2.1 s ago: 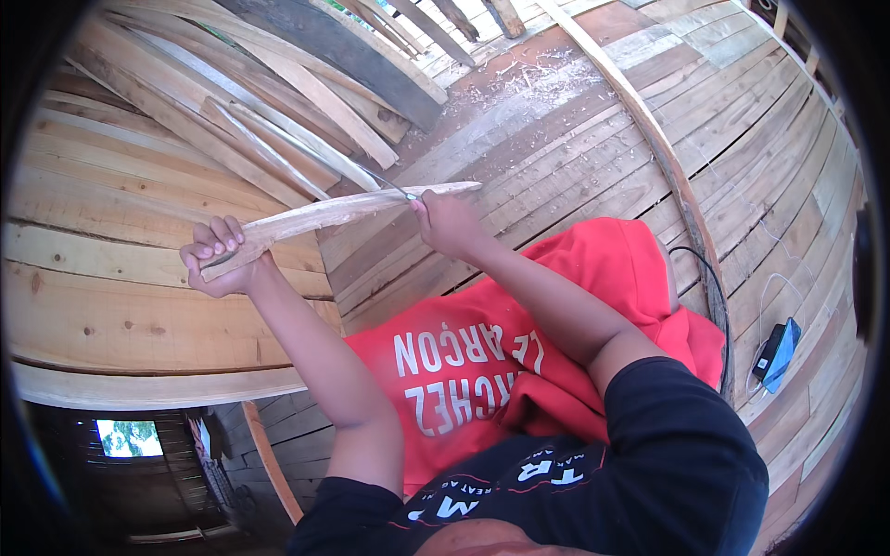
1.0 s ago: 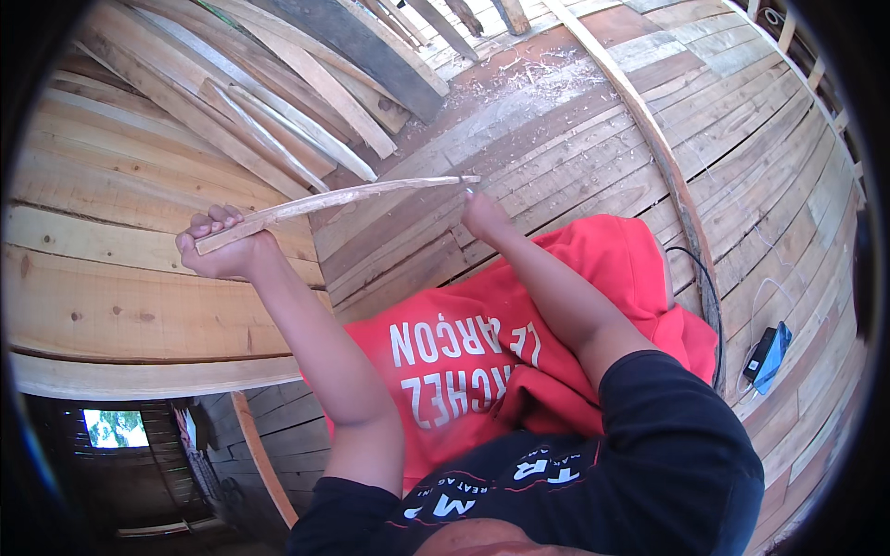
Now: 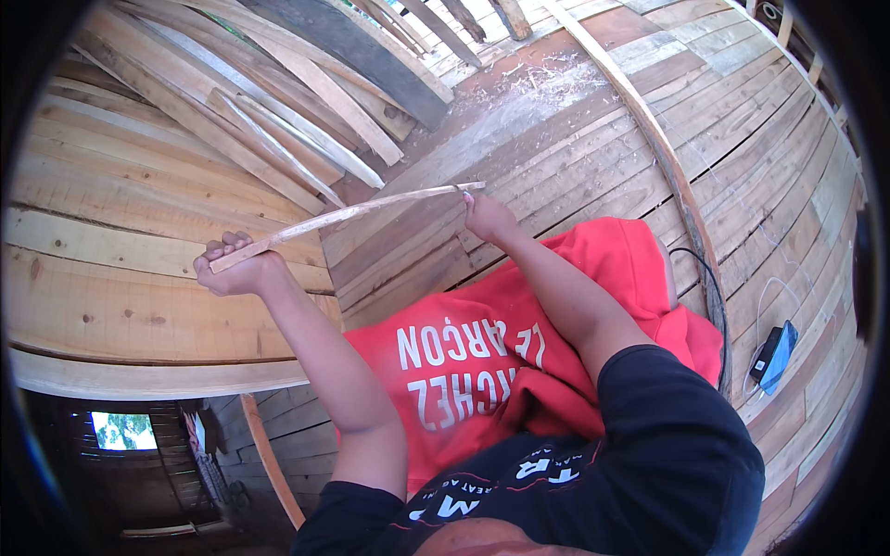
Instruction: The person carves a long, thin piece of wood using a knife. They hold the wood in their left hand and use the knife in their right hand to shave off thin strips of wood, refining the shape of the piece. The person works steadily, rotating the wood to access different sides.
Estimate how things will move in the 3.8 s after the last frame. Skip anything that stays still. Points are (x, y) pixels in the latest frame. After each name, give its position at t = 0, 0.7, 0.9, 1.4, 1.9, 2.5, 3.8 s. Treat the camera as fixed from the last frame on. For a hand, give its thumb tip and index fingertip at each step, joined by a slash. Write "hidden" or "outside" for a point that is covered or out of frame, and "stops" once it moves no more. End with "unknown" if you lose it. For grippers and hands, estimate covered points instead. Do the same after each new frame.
long tapered piece of wood: (341, 214) (337, 248) (336, 246) (328, 259) (318, 260) (318, 263) (327, 260)
small carving knife: (463, 193) (434, 212) (483, 193) (432, 217) (434, 200) (432, 216) (477, 192)
left hand: (206, 258)/(219, 265) (219, 308)/(236, 311) (220, 306)/(238, 306) (218, 322)/(233, 321) (221, 321)/(235, 319) (223, 324)/(239, 323) (231, 316)/(243, 316)
right hand: (466, 199)/(474, 214) (439, 214)/(452, 229) (481, 200)/(495, 213) (433, 219)/(454, 233) (446, 209)/(465, 226) (441, 219)/(462, 229) (480, 199)/(496, 210)

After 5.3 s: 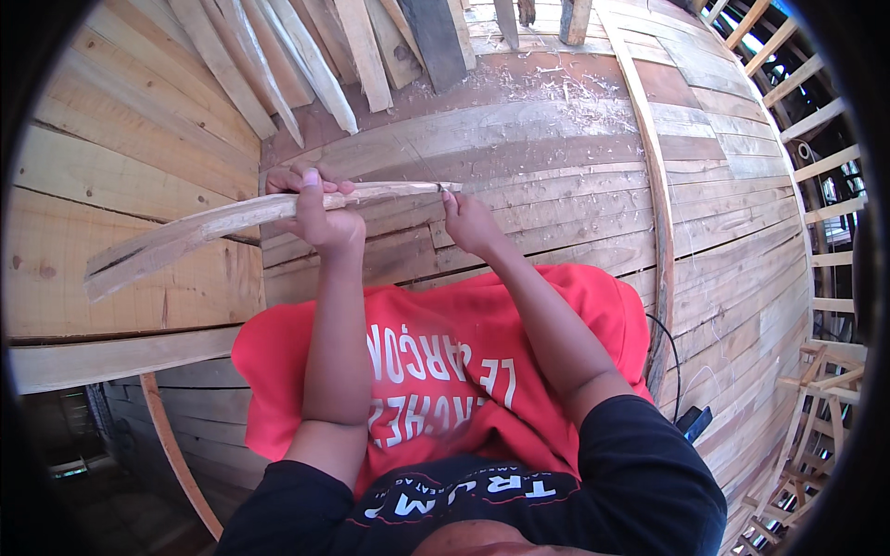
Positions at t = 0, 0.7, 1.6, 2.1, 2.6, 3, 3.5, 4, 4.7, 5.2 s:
small carving knife: (442, 189) (453, 190) (459, 193) (424, 196) (447, 184) (444, 190) (458, 192) (430, 189) (467, 195) (424, 190)
left hand: (308, 173)/(303, 190) (310, 174)/(296, 180) (305, 173)/(291, 178) (297, 181)/(291, 190) (303, 177)/(293, 184) (303, 180)/(291, 183) (297, 173)/(289, 181) (293, 172)/(285, 182) (258, 173)/(261, 190) (246, 191)/(261, 208)
right hand: (445, 194)/(451, 216) (449, 194)/(457, 213) (456, 203)/(461, 223) (437, 196)/(446, 214) (452, 197)/(459, 220) (448, 193)/(457, 215) (456, 196)/(465, 221) (439, 191)/(448, 211) (466, 197)/(477, 214) (430, 190)/(441, 213)

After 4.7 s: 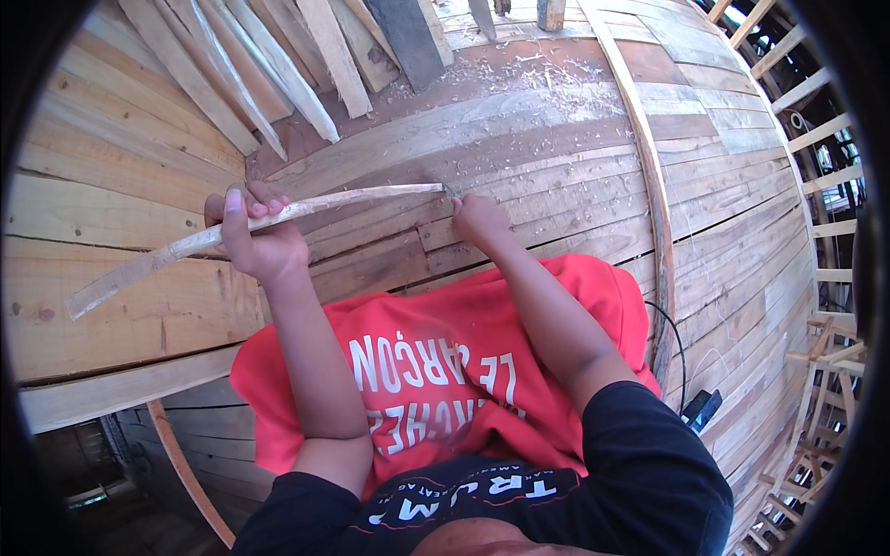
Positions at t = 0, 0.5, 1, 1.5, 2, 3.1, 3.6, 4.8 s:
long tapered piece of wood: (250, 222) (250, 241) (271, 231) (284, 253) (272, 242) (266, 242) (266, 243) (283, 252)
small carving knife: (452, 195) (406, 195) (427, 176) (419, 184) (417, 178) (406, 185) (400, 191) (422, 176)
left hand: (230, 201)/(236, 217) (220, 221)/(238, 235) (249, 215)/(261, 227) (308, 224)/(299, 232) (280, 209)/(277, 224) (269, 208)/(271, 224) (273, 212)/(273, 232) (294, 210)/(296, 230)
right hand: (451, 197)/(465, 213) (412, 194)/(427, 217) (436, 184)/(442, 206) (441, 177)/(446, 206) (440, 179)/(443, 208) (431, 185)/(435, 215) (430, 180)/(437, 204) (453, 177)/(453, 203)

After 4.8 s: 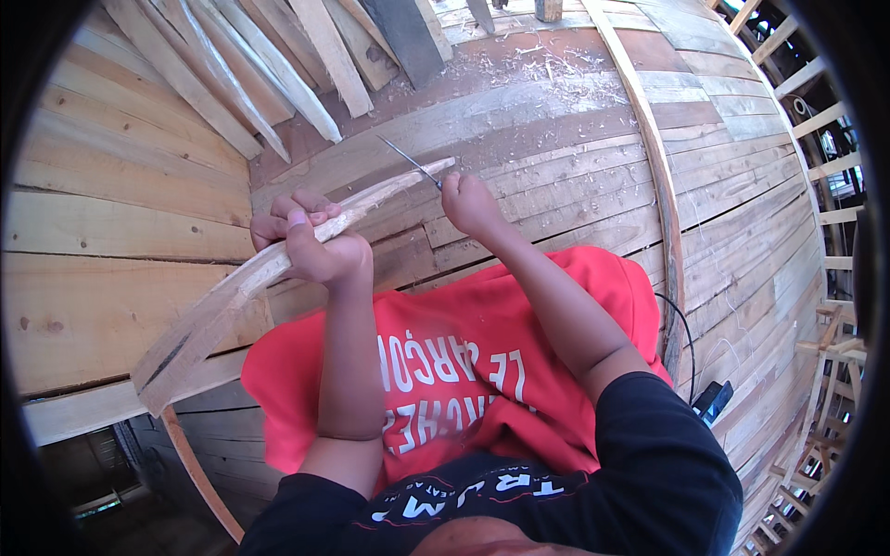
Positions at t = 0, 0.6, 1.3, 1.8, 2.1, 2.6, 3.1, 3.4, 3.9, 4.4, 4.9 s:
long tapered piece of wood: (285, 254) (301, 264) (285, 252) (268, 241) (269, 237) stops
small carving knife: (424, 171) (427, 173) (426, 172) (415, 175) (418, 169) (421, 173) (404, 150) (411, 146) (437, 164) (409, 162) (410, 171)
left hand: (294, 211)/(297, 232) (329, 215)/(315, 228) (302, 216)/(302, 232) (270, 212)/(270, 226) (265, 209)/(269, 227) (264, 203)/(271, 222) (259, 207)/(263, 227) (257, 209)/(262, 229) (258, 204)/(265, 223) (254, 208)/(260, 226) (253, 209)/(258, 227)
right hand: (455, 171)/(457, 196) (445, 174)/(452, 195) (446, 172)/(447, 197) (435, 166)/(441, 198) (438, 159)/(441, 191) (437, 166)/(443, 198) (424, 163)/(427, 187) (427, 164)/(433, 187) (439, 170)/(449, 194) (422, 173)/(428, 199) (421, 171)/(432, 198)

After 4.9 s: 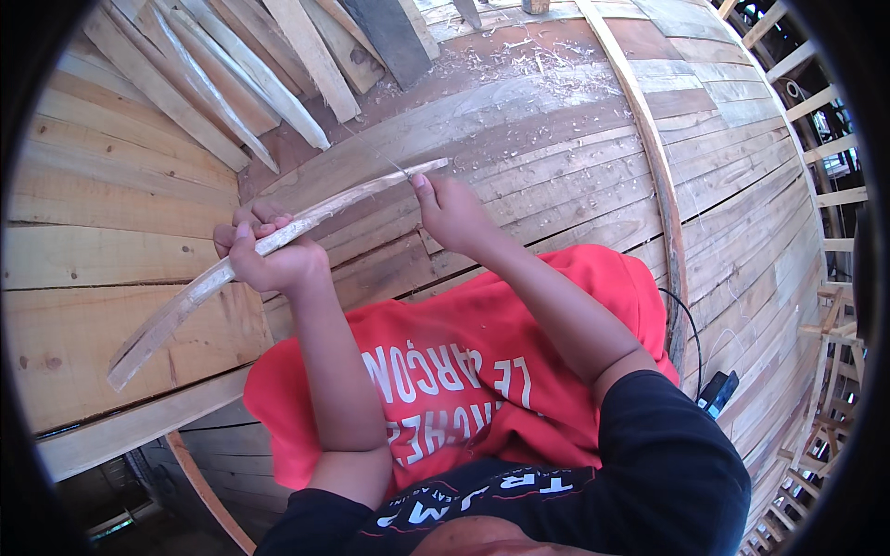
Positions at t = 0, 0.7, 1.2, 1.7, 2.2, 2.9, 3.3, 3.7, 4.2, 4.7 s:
long tapered piece of wood: (257, 250) (259, 250) (255, 238) (244, 283) (282, 212) (253, 199) (248, 203) (251, 159) (329, 80) (291, 105)
small carving knife: (407, 175) (420, 167) (446, 164) (449, 178) (446, 185) (431, 180) (418, 184) (393, 160) (452, 182) (399, 147)
left hand: (243, 226)/(251, 244) (254, 221)/(259, 240) (262, 217)/(257, 222) (207, 266)/(212, 271) (292, 172)/(285, 200) (239, 174)/(232, 197) (233, 182)/(229, 202) (250, 126)/(249, 149) (325, 38)/(324, 48) (289, 78)/(271, 80)
right hand: (420, 176)/(431, 202) (434, 172)/(443, 200) (452, 172)/(464, 189) (452, 184)/(463, 204) (448, 189)/(447, 211) (434, 183)/(439, 199) (425, 187)/(429, 200) (418, 175)/(423, 189) (456, 184)/(452, 203) (420, 163)/(426, 195)

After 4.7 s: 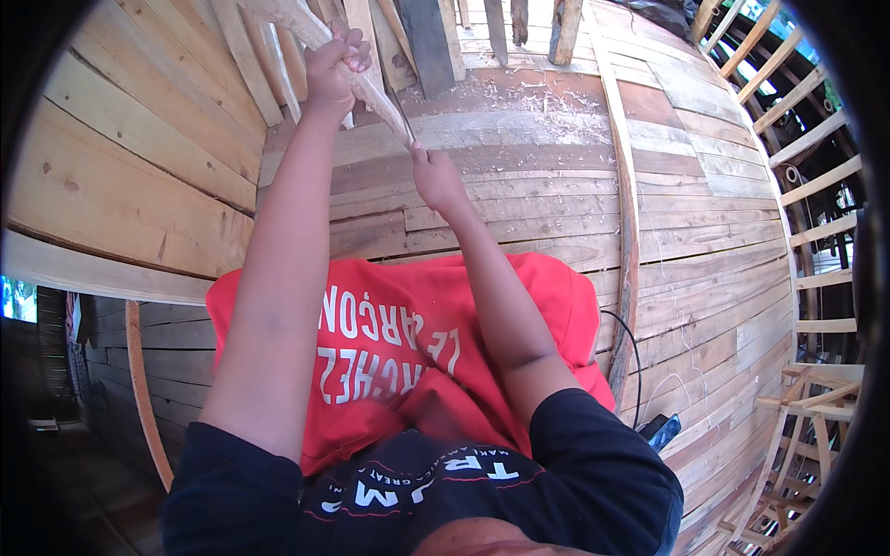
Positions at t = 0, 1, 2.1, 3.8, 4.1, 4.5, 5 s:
long tapered piece of wood: (345, 64) (303, 87) (344, 58) (335, 67) (321, 78) (299, 113) (282, 170)
small carving knife: (409, 131) (400, 148) (429, 160) (436, 166) (433, 170) (434, 166) (460, 182)
left hand: (350, 46)/(338, 43) (296, 58)/(296, 58) (337, 29)/(324, 28) (332, 45)/(327, 43) (322, 51)/(315, 50) (307, 91)/(303, 96) (289, 150)/(276, 160)
right hand: (421, 146)/(419, 176) (409, 153)/(410, 172) (421, 157)/(414, 175) (422, 167)/(422, 181) (429, 178)/(431, 191) (440, 181)/(446, 192) (459, 187)/(467, 191)

